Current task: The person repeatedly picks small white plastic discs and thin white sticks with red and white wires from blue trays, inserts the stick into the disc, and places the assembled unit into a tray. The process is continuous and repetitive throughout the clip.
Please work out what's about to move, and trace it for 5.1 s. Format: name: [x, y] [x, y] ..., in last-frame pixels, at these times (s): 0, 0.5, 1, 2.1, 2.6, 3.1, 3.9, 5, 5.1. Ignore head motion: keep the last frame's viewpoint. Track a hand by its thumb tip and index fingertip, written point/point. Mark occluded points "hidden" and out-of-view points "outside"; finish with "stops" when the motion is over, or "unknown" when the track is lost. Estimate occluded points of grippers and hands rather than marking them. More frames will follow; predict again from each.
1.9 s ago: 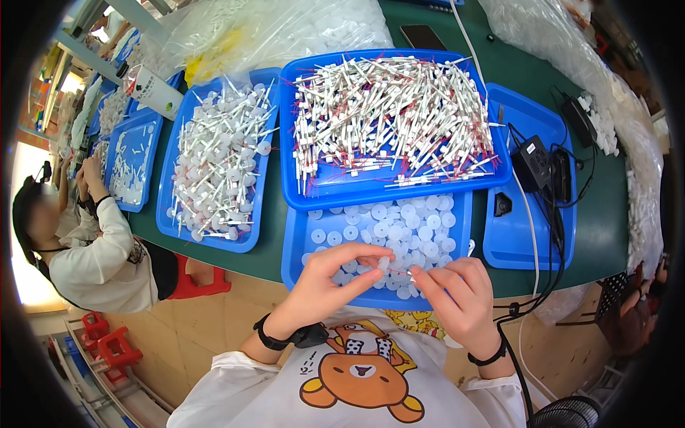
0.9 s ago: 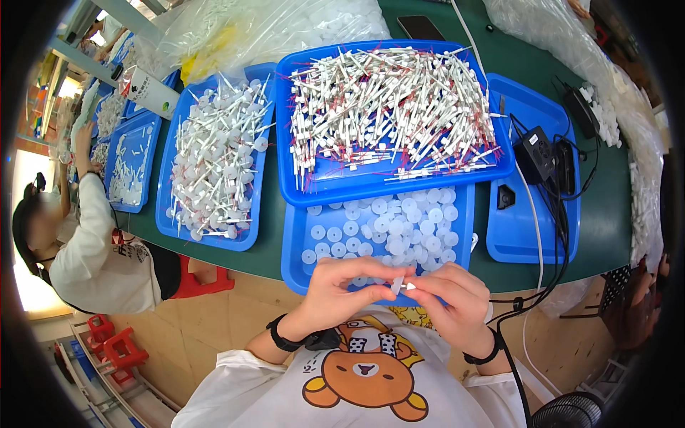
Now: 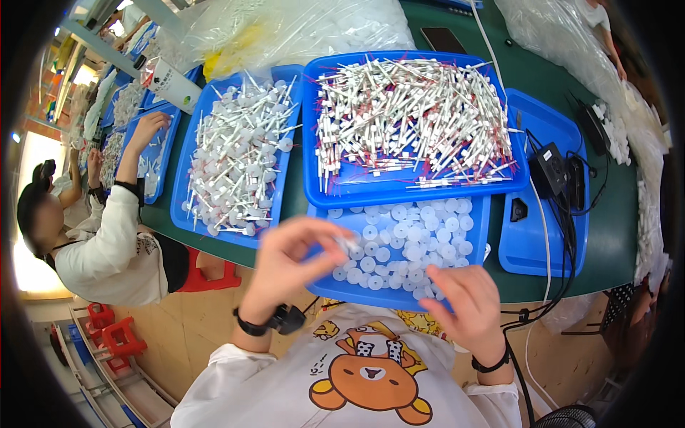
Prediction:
white plastic disc: hidden hidden hidden [389, 275] [389, 285] [401, 269] [420, 281] [411, 304] [411, 305]
white stick with red wires: hidden hidden hidden [435, 298] [431, 292] [435, 289] [436, 287] [419, 309] [419, 309]
left hand: [338, 253]/[340, 230] [366, 248]/[372, 220] [413, 271]/[415, 253] [393, 305]/[392, 260] [386, 310]/[397, 270] [412, 286]/[400, 256] [421, 300]/[418, 272] [407, 320]/[409, 296] [407, 320]/[409, 296]
right hand: [421, 297]/[426, 267] [451, 259]/[449, 246] [479, 163]/[479, 155] [438, 303]/[438, 290] [434, 301]/[435, 283] [436, 306]/[436, 288] [436, 307]/[435, 290] [433, 321]/[432, 294] [431, 321]/[430, 294]

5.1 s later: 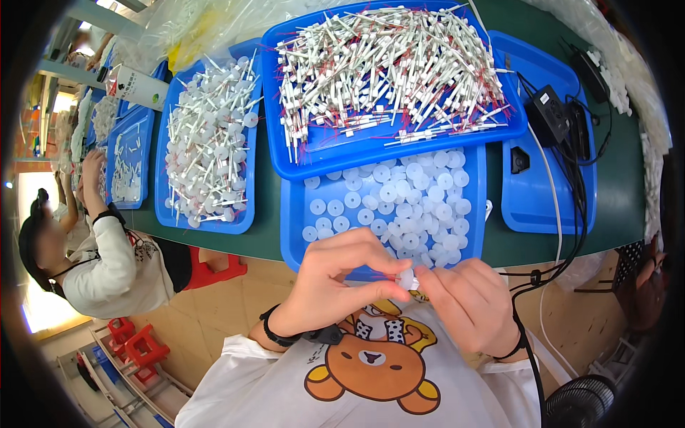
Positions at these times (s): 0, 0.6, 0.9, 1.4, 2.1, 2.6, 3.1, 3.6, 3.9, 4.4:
white plastic disc: [406, 279] [301, 199] hidden hidden hidden hidden hidden hidden hidden hidden
white stick with red wires: [415, 284] [327, 191] hidden hidden hidden hidden hidden hidden hidden hidden
white plastic disc: hidden hidden hidden hidden hidden [370, 245] [381, 248] [385, 238] [392, 253] [402, 262]
white stick with red wires: hidden hidden hidden hidden hidden [414, 263] [429, 256] [421, 260] [417, 260] [415, 267]
left hand: [403, 297]/[402, 270] [304, 213]/[290, 188] [228, 136]/[214, 115] [393, 243]/[397, 219] [394, 246]/[390, 235] [373, 273]/[367, 229] [378, 267]/[382, 227] [382, 258]/[385, 223] [391, 272]/[397, 236] [398, 278]/[401, 252]
right hand: [431, 295]/[425, 266] [419, 269]/[425, 228] [421, 268]/[416, 246] [490, 151]/[489, 138] [456, 104]/[456, 96] [419, 265]/[415, 246] [438, 281]/[432, 249] [432, 289]/[422, 262] [431, 287]/[422, 259] [416, 278]/[423, 258]

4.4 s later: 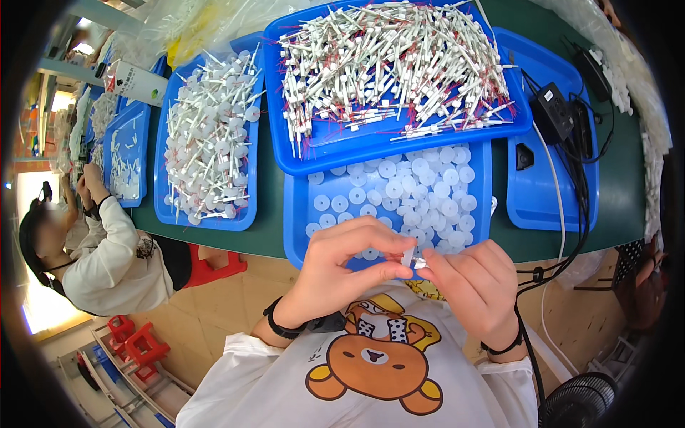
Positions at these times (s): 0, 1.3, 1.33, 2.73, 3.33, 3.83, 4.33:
white plastic disc: hidden hidden hidden [388, 223] [402, 239] [413, 252] [411, 253]
white stick with red wires: hidden hidden hidden [463, 119] [474, 241] [446, 264] [428, 250]
left hand: [403, 275]/[407, 249] [220, 123]/[209, 109] [232, 131]/[224, 117] [389, 240]/[394, 208] [406, 266]/[408, 222] [413, 270]/[419, 234] [413, 270]/[409, 243]
right hand: [422, 274]/[429, 255] [436, 249]/[433, 232] [437, 248]/[434, 234] [453, 135]/[459, 119] [456, 251]/[487, 233] [434, 267]/[453, 255] [431, 266]/[435, 242]

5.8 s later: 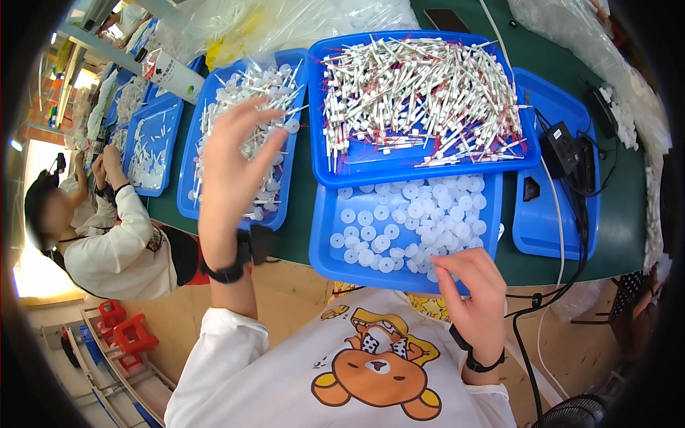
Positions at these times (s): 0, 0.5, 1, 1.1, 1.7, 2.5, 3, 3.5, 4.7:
white plastic disc: hidden hidden [391, 249] [392, 246] [403, 243] [411, 256] [412, 252] [413, 245] [426, 266]
white stick with red wires: hidden hidden hidden hidden [444, 254] [452, 253] [456, 250] [448, 258] [447, 271]
left hand: [282, 137]/[277, 111] [407, 257]/[409, 241] [394, 260]/[392, 245] [395, 259]/[392, 240] [392, 255]/[406, 222] [400, 268]/[418, 243] [403, 264]/[419, 238] [406, 264]/[418, 230] [420, 284]/[433, 250]
right hand: [441, 272]/[439, 261] [482, 174]/[484, 171] [447, 150]/[448, 143] [446, 150]/[447, 143] [451, 261]/[444, 243] [459, 262]/[455, 246] [465, 269]/[463, 241] [458, 280]/[460, 251] [441, 278]/[452, 259]

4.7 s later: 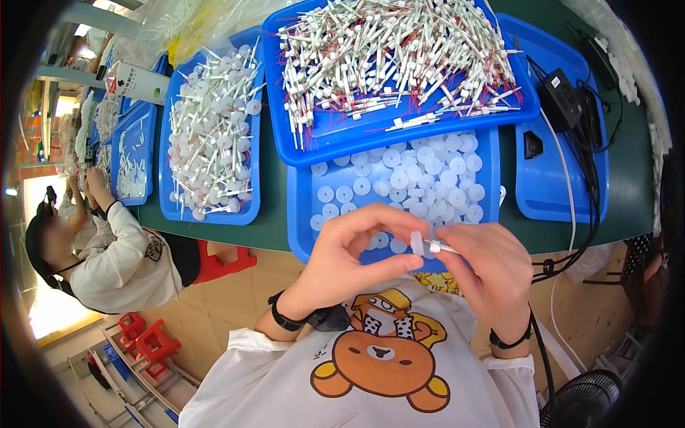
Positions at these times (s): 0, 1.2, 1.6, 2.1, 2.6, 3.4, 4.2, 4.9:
white plastic disc: [416, 244] [411, 272] [409, 275] [246, 148] hidden hidden hidden hidden
white stick with red wires: [442, 248] [426, 274] [419, 277] [267, 133] hidden hidden hidden hidden
white plastic disc: hidden hidden hidden hidden hidden hidden [386, 225] [397, 239]
left hand: [412, 266]/[424, 225] [406, 280]/[419, 250] [402, 286]/[416, 259] [246, 164]/[238, 146] [280, 149]/[256, 115] [395, 237]/[393, 224] [389, 248]/[391, 210] [398, 261]/[397, 226]
right hand: [437, 256]/[446, 234] [426, 281]/[427, 266] [421, 289]/[419, 271] [470, 249]/[489, 208] [469, 236]/[469, 222] [479, 83]/[474, 73] [449, 248]/[448, 233] [452, 256]/[453, 238]

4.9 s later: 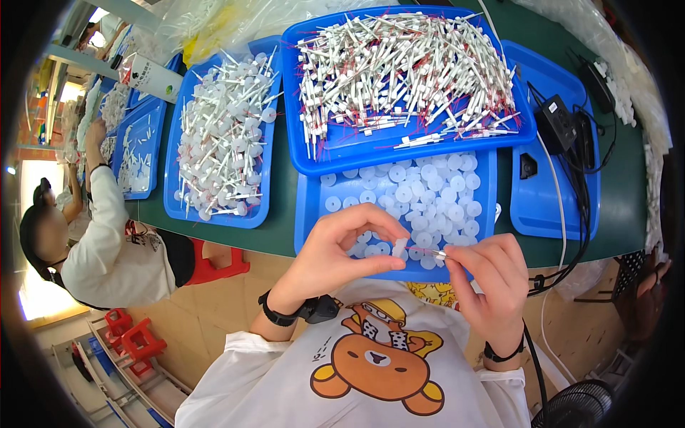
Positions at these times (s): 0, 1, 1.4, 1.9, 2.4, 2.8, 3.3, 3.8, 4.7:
white plastic disc: [399, 248] [410, 274] [399, 265] hidden hidden hidden hidden hidden hidden
white stick with red wires: [442, 256] [419, 277] [423, 275] hidden hidden hidden hidden hidden hidden
white plastic disc: hidden hidden hidden hidden hidden hidden hidden [381, 229] [403, 246]
white stick with red wires: hidden hidden hidden hidden hidden hidden [410, 145] [424, 197] [440, 252]
left hand: [399, 269]/[399, 236] [411, 289]/[417, 261] [396, 286]/[400, 251] [238, 153]/[226, 151] [281, 168]/[277, 152] [392, 234]/[403, 214] [394, 231]/[399, 211] [390, 252]/[380, 212] [405, 263]/[404, 231]
right hand: [449, 267]/[451, 249] [437, 285]/[431, 261] [415, 287]/[419, 252] [432, 270]/[435, 246] [439, 257]/[440, 243] [449, 147]/[446, 138] [419, 136]/[417, 128] [434, 205]/[433, 189] [449, 274]/[443, 245]

